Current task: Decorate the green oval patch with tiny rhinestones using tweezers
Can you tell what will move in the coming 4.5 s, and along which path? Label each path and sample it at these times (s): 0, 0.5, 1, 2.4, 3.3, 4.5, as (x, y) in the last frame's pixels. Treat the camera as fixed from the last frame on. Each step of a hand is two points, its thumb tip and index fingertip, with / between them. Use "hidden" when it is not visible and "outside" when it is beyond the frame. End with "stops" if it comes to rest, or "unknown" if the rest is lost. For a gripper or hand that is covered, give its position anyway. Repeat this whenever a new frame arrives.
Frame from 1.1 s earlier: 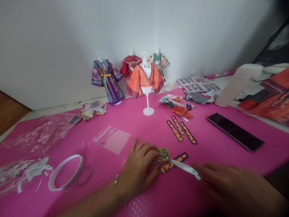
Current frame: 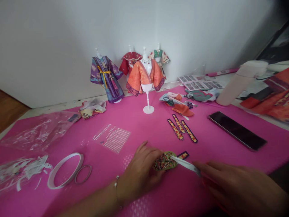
scissors with silver blades and red handles: (196, 169) (197, 171) (197, 171) (197, 176) (196, 181) (195, 181)
green oval tray of rhinestones: (165, 161) (165, 161) (166, 162) (158, 152) stops
left hand: (163, 165)/(165, 155) (163, 166)/(166, 155) (162, 167)/(166, 156) (155, 156)/(159, 149) (161, 171)/(167, 171) (161, 175)/(166, 178)
right hand: (212, 177)/(196, 176) (213, 177)/(199, 178) (211, 176)/(198, 179) (211, 180)/(197, 183) (213, 187)/(195, 186) (211, 187)/(193, 186)

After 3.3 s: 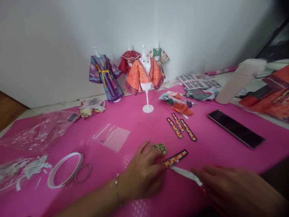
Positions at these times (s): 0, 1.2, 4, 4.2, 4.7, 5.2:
scissors with silver blades and red handles: (196, 178) (195, 179) (194, 167) (194, 169) (194, 170) (194, 172)
green oval tray of rhinestones: (157, 150) (157, 150) (162, 158) (164, 160) stops
left hand: (161, 169)/(167, 169) (161, 174)/(166, 176) (160, 162)/(163, 154) (162, 164)/(166, 155) stops
right hand: (212, 184)/(194, 184) (210, 184)/(192, 183) (207, 173)/(193, 171) (208, 175)/(192, 174) (208, 176)/(189, 171) (207, 179)/(188, 172)

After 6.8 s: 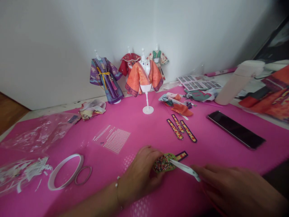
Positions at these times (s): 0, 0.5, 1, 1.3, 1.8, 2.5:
green oval tray of rhinestones: (164, 163) (164, 163) (158, 153) stops
left hand: (162, 166)/(166, 158) (163, 166)/(167, 158) (154, 157)/(157, 149) (152, 156)/(157, 151) (155, 158)/(159, 152) (163, 178)/(167, 181)

